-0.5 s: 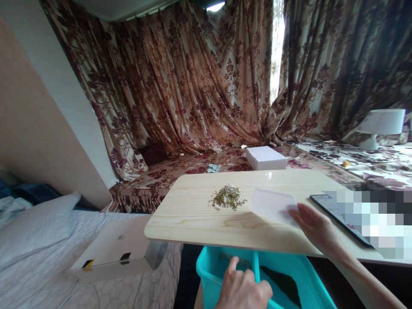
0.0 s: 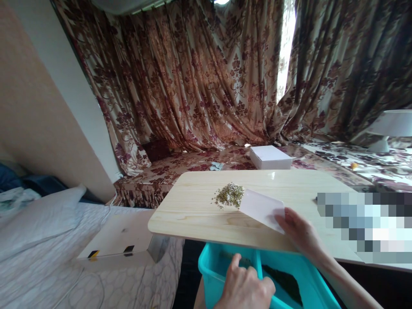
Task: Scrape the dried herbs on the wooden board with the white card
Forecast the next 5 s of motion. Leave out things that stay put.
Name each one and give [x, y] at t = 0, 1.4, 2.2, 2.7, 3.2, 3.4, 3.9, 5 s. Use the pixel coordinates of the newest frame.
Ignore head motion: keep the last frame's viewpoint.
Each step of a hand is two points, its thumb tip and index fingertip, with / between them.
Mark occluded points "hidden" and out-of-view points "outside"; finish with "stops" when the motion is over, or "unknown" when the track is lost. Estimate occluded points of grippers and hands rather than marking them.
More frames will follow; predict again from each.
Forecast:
white plastic card: [263, 209] [257, 197] [260, 200] [259, 201] [260, 202] [259, 202] [258, 203] [251, 199]
teal two-compartment plastic bin: [264, 280] hidden [223, 284] stops
right hand: [273, 215]/[275, 218] [269, 198]/[266, 195] [273, 201]/[269, 198] [273, 202]/[267, 198] [274, 202]/[268, 198] [273, 202]/[268, 199] [271, 203]/[266, 200] [262, 200]/[260, 199]

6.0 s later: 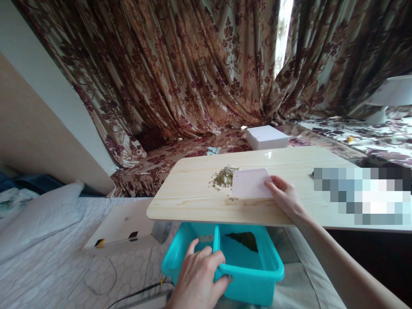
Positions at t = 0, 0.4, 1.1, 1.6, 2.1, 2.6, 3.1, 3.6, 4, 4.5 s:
white plastic card: [252, 184] [246, 182] [243, 207] [257, 179] [253, 180] [253, 181] [252, 180] [250, 181] [251, 182] [253, 183]
teal two-compartment plastic bin: [222, 261] [222, 259] [219, 254] [236, 259] [234, 261] stops
left hand: [223, 272]/[225, 270] [223, 271]/[224, 267] [219, 269]/[220, 263] [240, 281]/[236, 269] [238, 280]/[234, 270] [238, 280]/[234, 270] [239, 279]/[235, 269] [237, 278]/[235, 272] [235, 276]/[234, 270] [234, 276]/[234, 271]
right hand: [266, 181]/[261, 180] [259, 183]/[258, 182] [257, 200]/[252, 201] [269, 180]/[268, 178] [264, 180]/[262, 178] [265, 180]/[262, 179] [264, 180]/[263, 178] [261, 181]/[259, 180] [263, 180]/[260, 179] [266, 181]/[262, 178]

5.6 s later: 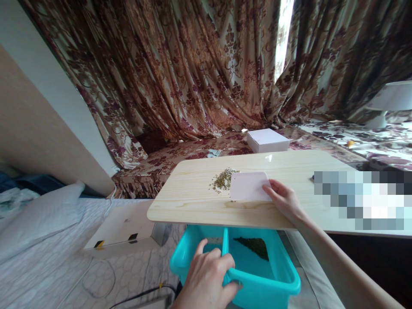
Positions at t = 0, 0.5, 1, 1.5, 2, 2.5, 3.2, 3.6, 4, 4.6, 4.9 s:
white plastic card: [250, 186] [251, 187] [250, 186] [248, 183] [249, 188] [250, 189] [245, 189] [243, 205] [242, 189] [267, 190] [264, 185]
teal two-compartment plastic bin: [233, 265] [232, 261] [232, 261] [230, 261] [228, 262] [226, 262] [220, 257] [216, 256] [215, 256] [230, 257] [249, 259]
left hand: [235, 281]/[234, 275] [234, 284]/[231, 273] [233, 285]/[230, 272] [231, 283]/[229, 271] [229, 280]/[228, 272] [226, 278]/[226, 272] [220, 272]/[221, 264] [216, 270]/[217, 264] [216, 272]/[217, 263] [235, 283]/[231, 268] [255, 289]/[251, 271]
right hand: [262, 184]/[260, 183] [263, 185]/[259, 183] [262, 184]/[259, 183] [258, 180]/[255, 179] [262, 185]/[259, 185] [262, 187]/[259, 186] [257, 189]/[258, 192] [257, 202]/[254, 204] [253, 188]/[253, 191] [280, 194]/[281, 192] [277, 189]/[278, 188]

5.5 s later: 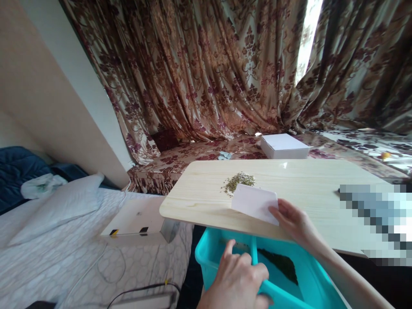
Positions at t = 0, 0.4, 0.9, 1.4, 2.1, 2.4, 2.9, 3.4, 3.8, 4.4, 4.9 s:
white plastic card: [255, 203] [251, 217] [266, 183] [267, 188] [271, 192] [256, 196] [241, 206] [279, 191] [273, 193] [269, 195] [261, 187]
teal two-compartment plastic bin: [261, 272] [259, 272] [245, 271] [239, 270] [227, 268] [222, 265] [211, 261] [236, 269] stops
left hand: [269, 299]/[261, 282] [264, 297]/[260, 281] [243, 300]/[240, 285] [233, 294]/[235, 282] [225, 285]/[228, 277] [223, 281]/[225, 272] [214, 275]/[214, 269] [237, 286]/[237, 278] [234, 286]/[236, 280] stops
right hand: [268, 207]/[269, 209] [268, 217]/[269, 220] [277, 186]/[276, 185] [280, 189]/[280, 190] [286, 194]/[283, 194] [271, 197]/[267, 196] [255, 209]/[255, 212] [294, 194]/[292, 192] [288, 196]/[286, 194] [285, 197]/[281, 196] [274, 189]/[271, 187]

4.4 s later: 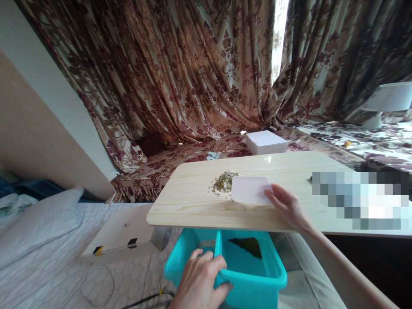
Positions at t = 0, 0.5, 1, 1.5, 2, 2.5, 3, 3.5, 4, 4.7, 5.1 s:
white plastic card: [251, 190] [244, 183] [258, 185] [262, 187] [262, 187] [257, 189] [261, 191] [258, 189] [253, 189] [249, 191] [245, 189]
right hand: [264, 190]/[261, 189] [255, 183]/[253, 181] [271, 187]/[269, 187] [277, 187]/[275, 188] [276, 187]/[275, 189] [271, 188]/[270, 189] [276, 188]/[273, 190] [271, 187]/[269, 187] [266, 188]/[265, 189] [261, 189]/[261, 190] [256, 188]/[255, 189]

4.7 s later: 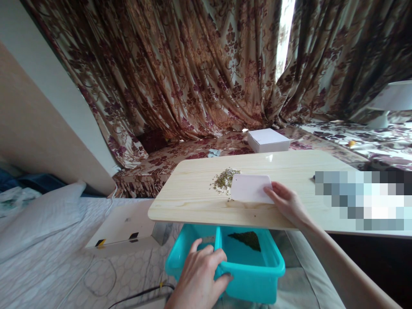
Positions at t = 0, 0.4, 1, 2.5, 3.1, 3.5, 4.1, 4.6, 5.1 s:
white plastic card: [251, 189] [247, 187] [277, 199] [232, 202] [261, 178] [260, 182] [259, 184] [256, 184] [254, 184]
teal two-compartment plastic bin: [224, 260] [224, 261] [222, 259] [202, 258] [225, 259] [228, 262] stops
left hand: [225, 271]/[228, 267] [224, 272]/[226, 268] [223, 270]/[225, 267] [207, 267]/[206, 263] [229, 272]/[228, 269] [231, 277]/[230, 270] [230, 276]/[231, 270] [230, 278]/[230, 269] [228, 279]/[229, 270]
right hand: [264, 187]/[263, 188] [259, 185]/[257, 186] [291, 202]/[292, 200] [244, 202]/[241, 200] [273, 179]/[273, 177] [271, 182]/[269, 180] [271, 182]/[270, 182] [269, 182]/[267, 182] [267, 183]/[265, 182]

